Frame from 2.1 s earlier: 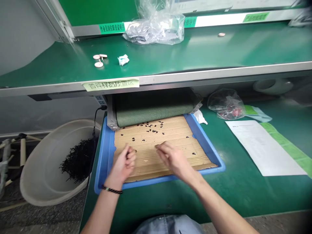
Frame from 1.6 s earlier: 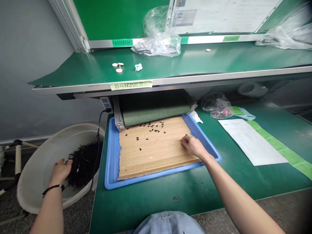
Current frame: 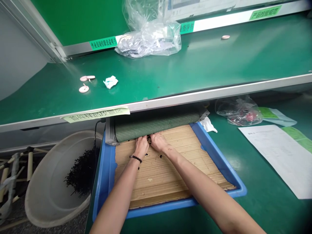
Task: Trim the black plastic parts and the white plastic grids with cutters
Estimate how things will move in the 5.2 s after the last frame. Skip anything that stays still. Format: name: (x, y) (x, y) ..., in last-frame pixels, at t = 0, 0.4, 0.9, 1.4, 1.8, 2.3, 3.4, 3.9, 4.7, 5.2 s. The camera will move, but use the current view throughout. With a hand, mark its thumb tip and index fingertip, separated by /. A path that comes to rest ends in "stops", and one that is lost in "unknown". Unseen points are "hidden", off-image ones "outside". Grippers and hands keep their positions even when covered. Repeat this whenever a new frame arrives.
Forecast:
bunch of small black plastic parts: (149, 140) (149, 145) (152, 154) (152, 159) (150, 164) (157, 162) (148, 163) (136, 169) (133, 176) (125, 194)
left hand: (144, 142)/(148, 139) (132, 149)/(134, 142) (143, 155)/(150, 148) (139, 162)/(146, 153) (139, 169)/(141, 157) (151, 170)/(155, 156) (147, 158)/(150, 161) (137, 163)/(136, 163) (130, 169)/(129, 170) (121, 186)/(123, 189)
right hand: (155, 142)/(151, 140) (155, 144)/(150, 141) (160, 152)/(152, 149) (160, 157)/(152, 153) (159, 163)/(148, 159) (171, 163)/(163, 156) (152, 168)/(146, 161) (156, 161)/(151, 157) (137, 166)/(135, 164) unknown

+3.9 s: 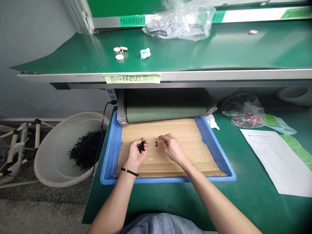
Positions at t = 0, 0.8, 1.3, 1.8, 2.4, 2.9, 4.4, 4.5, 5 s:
bunch of small black plastic parts: (141, 147) (136, 153) (127, 167) (128, 167) (127, 163) stops
left hand: (143, 141)/(143, 141) (136, 145)/(136, 145) (128, 157)/(130, 158) (129, 156)/(131, 158) (126, 155)/(127, 154) (127, 155)/(129, 155) (126, 155)/(128, 153) stops
right hand: (161, 142)/(156, 139) (144, 143)/(141, 141) unknown

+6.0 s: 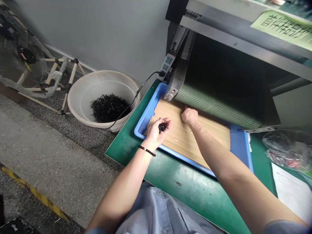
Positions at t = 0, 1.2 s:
bunch of small black plastic parts: (162, 127) (148, 134)
left hand: (163, 119)/(167, 119) (149, 126)/(153, 124)
right hand: (186, 109)/(186, 113) (171, 131)/(175, 122)

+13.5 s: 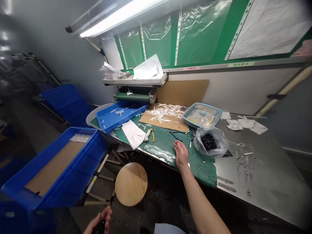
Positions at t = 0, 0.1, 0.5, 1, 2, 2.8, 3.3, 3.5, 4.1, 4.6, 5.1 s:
bunch of small black plastic parts: hidden (99, 202) (115, 169) (133, 145) (141, 133) (159, 133) stops
yellow cutters with white-wrapped handle: (150, 134) (150, 134) (151, 129) (153, 132) (150, 119) stops
right hand: (178, 143)/(177, 141) (172, 140)/(172, 140) (147, 134)/(151, 130) (156, 137)/(155, 130) (148, 121)/(146, 121) (177, 139)/(179, 136) (178, 135)/(181, 132) (176, 135)/(180, 133) (174, 136)/(179, 134) (175, 136)/(180, 135) (175, 133)/(180, 131)

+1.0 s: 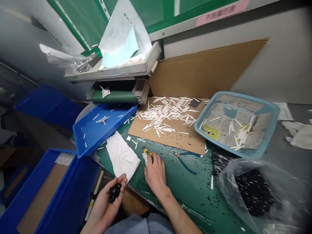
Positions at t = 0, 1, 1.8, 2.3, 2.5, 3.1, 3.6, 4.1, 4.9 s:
bunch of small black plastic parts: (115, 192) (131, 153) (155, 155) stops
yellow cutters with white-wrapped handle: (147, 157) (141, 131) stops
blue-handled cutters: (186, 159) (186, 159) (185, 159) (191, 163) (188, 161) (189, 161) (190, 161) (191, 169) (174, 153)
left hand: (119, 180)/(123, 175) (131, 149)/(136, 147) (155, 148)/(161, 144) (152, 150)/(159, 145) (142, 160)/(144, 152) (112, 179)/(114, 170) (116, 176)/(119, 169) (114, 187)/(115, 189) (157, 149)/(157, 150)
right hand: (150, 167)/(148, 155) (135, 141)/(133, 140) (185, 170)/(187, 163) (186, 168)/(191, 161) (182, 167)/(189, 161) (180, 166)/(188, 161) (181, 166)/(190, 163) (182, 169)/(190, 164) (170, 155)/(173, 148)

